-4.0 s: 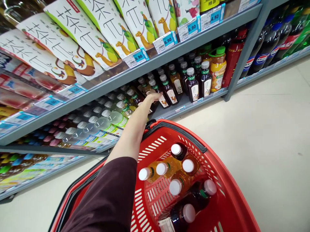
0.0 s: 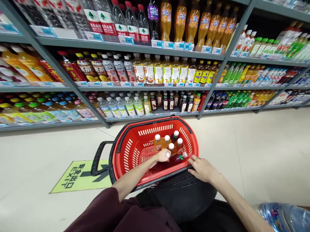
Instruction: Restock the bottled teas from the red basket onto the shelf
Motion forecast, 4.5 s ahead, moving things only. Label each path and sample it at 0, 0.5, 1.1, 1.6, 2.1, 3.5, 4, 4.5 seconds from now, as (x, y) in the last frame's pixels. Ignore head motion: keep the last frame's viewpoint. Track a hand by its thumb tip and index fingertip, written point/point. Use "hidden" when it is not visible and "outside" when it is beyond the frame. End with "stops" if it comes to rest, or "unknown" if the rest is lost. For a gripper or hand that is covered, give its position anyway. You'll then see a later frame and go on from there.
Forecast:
dark tea bottle with camel label: (161, 162) (170, 151) (179, 151) (189, 159) (199, 151) (202, 147) stops
left hand: (169, 162)/(169, 159) (175, 144)/(169, 140) (173, 148)/(167, 141) (194, 147)/(190, 140) (193, 159)/(200, 148) (198, 159)/(203, 149) (199, 159)/(203, 149) (197, 154)/(202, 150)
right hand: (189, 169)/(188, 161) (184, 164)/(184, 149) (180, 170)/(184, 149) (189, 172)/(185, 154) (200, 152)/(194, 145) (207, 143)/(203, 142) stops

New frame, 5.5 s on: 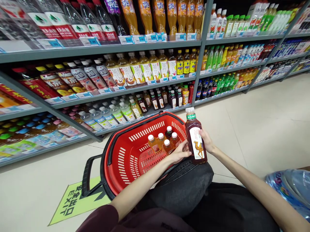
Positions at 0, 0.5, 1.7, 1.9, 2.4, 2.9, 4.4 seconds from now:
dark tea bottle with camel label: (196, 138) (196, 138) (194, 139) (194, 139) (202, 139) (204, 140) (208, 139)
left hand: (193, 154)/(196, 141) (194, 151)/(197, 141) (201, 160)/(193, 140) (200, 162)/(194, 143) (205, 166)/(199, 141) (207, 172)/(200, 140) (200, 165)/(200, 141)
right hand: (198, 130)/(196, 133) (199, 129)/(196, 133) (190, 135)/(197, 132) (197, 129)/(194, 125) (208, 124)/(200, 125) (214, 118)/(201, 122) (211, 122)/(206, 119)

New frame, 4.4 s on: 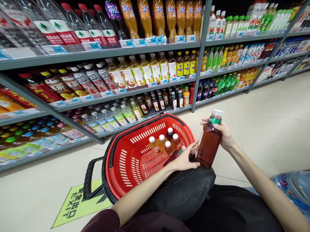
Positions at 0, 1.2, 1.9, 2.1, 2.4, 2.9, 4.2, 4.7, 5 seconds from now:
left hand: (202, 167)/(201, 143) (205, 167)/(202, 142) (205, 165)/(204, 143) (205, 165)/(203, 142) (205, 165)/(204, 142) (206, 169)/(203, 142) (207, 169)/(204, 145) (206, 167)/(204, 144) (209, 170)/(204, 145)
right hand: (212, 124)/(207, 121) (211, 120)/(209, 120) (212, 119)/(211, 120) (212, 119)/(211, 120) (213, 119)/(212, 120) (213, 119)/(212, 121) (224, 120)/(219, 119) (214, 124)/(212, 117) (212, 123)/(217, 120)

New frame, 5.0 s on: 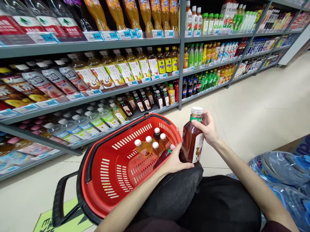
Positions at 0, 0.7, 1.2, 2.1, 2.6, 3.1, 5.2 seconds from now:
dark tea bottle with camel label: (192, 139) (190, 139) (187, 139) (158, 135) (134, 100) (137, 101) (146, 104)
left hand: (195, 167)/(189, 142) (182, 162)/(188, 142) (180, 131)/(180, 116) (162, 117)/(153, 117) (137, 87)/(128, 84) (142, 96)/(138, 93) (145, 98)/(144, 95)
right hand: (193, 120)/(199, 117) (193, 117)/(196, 115) (197, 116)/(191, 116) (173, 148)/(167, 147) (176, 165)/(171, 157) (176, 166)/(173, 157) unknown

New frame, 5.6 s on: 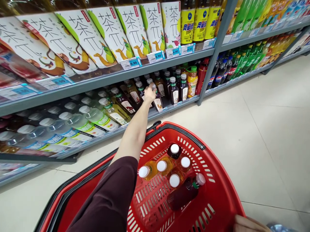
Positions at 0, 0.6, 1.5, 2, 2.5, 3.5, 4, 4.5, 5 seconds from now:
dark tea bottle with camel label: (156, 99) (157, 100) (161, 107) stops
dark tea bottle with red horse label: (185, 193) (185, 193) (185, 193) hidden hidden outside (285, 228) outside outside
left hand: (155, 89)/(153, 85) (157, 93)/(153, 84) (195, 175)/(197, 173) unknown

